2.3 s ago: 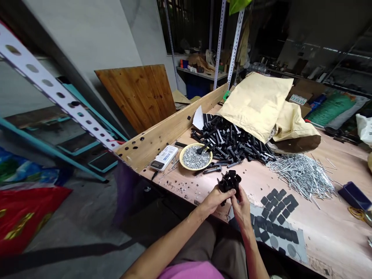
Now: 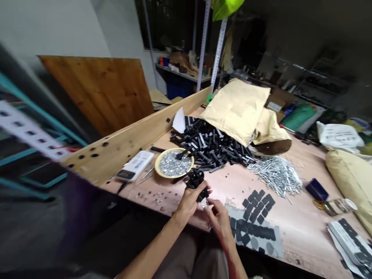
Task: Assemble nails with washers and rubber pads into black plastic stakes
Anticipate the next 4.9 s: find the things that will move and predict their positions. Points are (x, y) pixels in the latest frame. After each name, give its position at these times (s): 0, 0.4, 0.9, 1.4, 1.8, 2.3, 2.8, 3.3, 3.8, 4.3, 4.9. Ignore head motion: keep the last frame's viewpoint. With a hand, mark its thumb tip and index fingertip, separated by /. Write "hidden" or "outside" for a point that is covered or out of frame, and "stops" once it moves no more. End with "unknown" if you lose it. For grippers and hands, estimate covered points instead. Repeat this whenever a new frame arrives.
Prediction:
bunch of black plastic stakes: (196, 182) (208, 182) (206, 181) (195, 177) (198, 183) (198, 182) (210, 185) (219, 182) (221, 188) (216, 194) (230, 197)
silver nail: hidden hidden hidden hidden hidden hidden hidden (264, 168) (238, 177) (242, 175) (247, 184)
left hand: (211, 181)/(206, 182) (221, 184)/(217, 185) (218, 183)/(214, 184) (207, 182)/(204, 183) (209, 191)/(205, 188) (212, 188)/(208, 189) (221, 190)/(217, 192) (227, 189)/(224, 184) (230, 198)/(228, 192) (218, 199)/(227, 194) (237, 211)/(236, 197)
right hand: (208, 206)/(206, 200) (237, 199)/(233, 197) (214, 200)/(212, 197) (209, 195)/(206, 194) (209, 201)/(206, 203) (212, 202)/(207, 201) (264, 178)/(260, 177) (262, 167)/(261, 168) (248, 173)/(252, 171) (252, 170)/(258, 169) (258, 181)/(264, 179)

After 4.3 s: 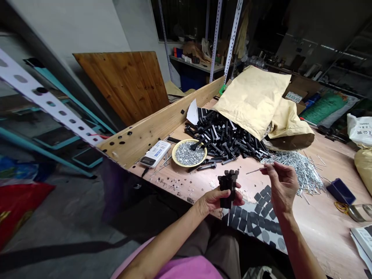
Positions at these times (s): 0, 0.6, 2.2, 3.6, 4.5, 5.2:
bunch of black plastic stakes: (228, 187) (242, 191) (208, 164) (221, 172) (241, 185) (238, 173)
silver nail: (256, 170) (262, 179) hidden hidden hidden hidden
left hand: (230, 192)/(238, 188) (249, 206)/(247, 191) (219, 176)/(212, 171) (230, 176)/(227, 174) (239, 189)/(245, 183) (243, 181)/(241, 173)
right hand: (268, 166)/(274, 165) (274, 177)/(280, 175) (221, 193)/(218, 195) unknown

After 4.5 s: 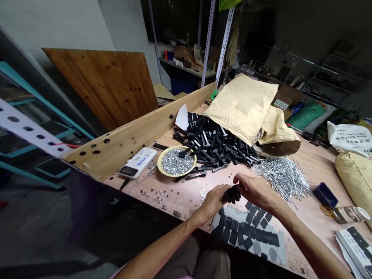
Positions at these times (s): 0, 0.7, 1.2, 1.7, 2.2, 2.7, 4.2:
bunch of black plastic stakes: (231, 195) (229, 182) (226, 178) (233, 183) (230, 181) (227, 179) (231, 178)
silver nail: hidden (253, 167) (254, 164) (244, 176) hidden hidden hidden
left hand: (229, 199)/(235, 192) (233, 190)/(232, 181) (231, 185)/(229, 177) (240, 195)/(241, 188) (236, 188)/(232, 184) (232, 186)/(230, 183) (241, 185)/(238, 181)
right hand: (239, 185)/(232, 183) (255, 172)/(249, 174) (259, 161)/(263, 158) (246, 177)/(248, 177) (264, 171)/(262, 172) (258, 166)/(254, 166) (249, 175)/(245, 168)

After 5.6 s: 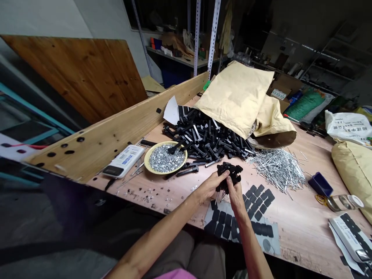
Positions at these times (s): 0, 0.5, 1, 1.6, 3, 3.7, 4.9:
right hand: (227, 176)/(226, 170) (231, 171)/(230, 174) (235, 167)/(237, 165) (245, 217)/(240, 217) (208, 198)/(213, 197) (209, 202)/(208, 202) (178, 240)/(174, 241)

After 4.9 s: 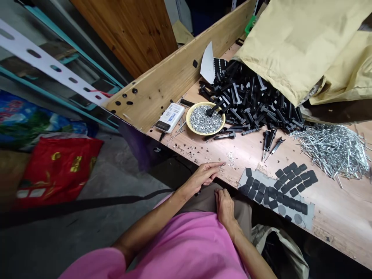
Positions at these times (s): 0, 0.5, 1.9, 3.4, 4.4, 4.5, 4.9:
small black rubber pad: hidden (249, 171) (255, 169) (259, 171) (236, 156) (236, 158) (248, 168)
left hand: (223, 169)/(226, 163) (237, 172)/(240, 168) (253, 176)/(255, 169) (255, 177)/(258, 171) (236, 161)/(237, 155) (236, 162)/(237, 156) (249, 172)/(250, 167)
right hand: (217, 192)/(213, 192) (248, 175)/(248, 173) (256, 176)/(252, 170) (260, 174)/(263, 170) (270, 167)/(265, 165) (274, 169)/(269, 167) (263, 174)/(257, 173)

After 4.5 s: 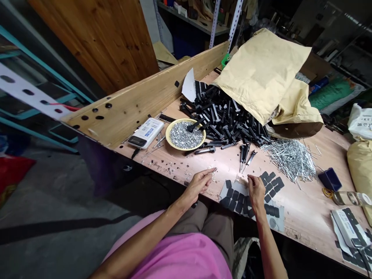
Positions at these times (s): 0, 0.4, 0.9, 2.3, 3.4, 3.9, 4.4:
small black rubber pad: (215, 170) (226, 179) (237, 183) (241, 192) (241, 199) (246, 196) (245, 199)
left hand: (215, 174)/(216, 168) (227, 182)/(228, 178) (235, 187)/(236, 183) (238, 198)/(242, 194) (240, 201)/(244, 205) (240, 198)/(247, 197) (247, 203)/(249, 204)
right hand: (248, 177)/(244, 176) (240, 183)/(235, 183) (242, 182)/(241, 183) (245, 195)/(240, 192) (247, 203)/(239, 200) (250, 191)/(244, 199) (250, 195)/(251, 205)

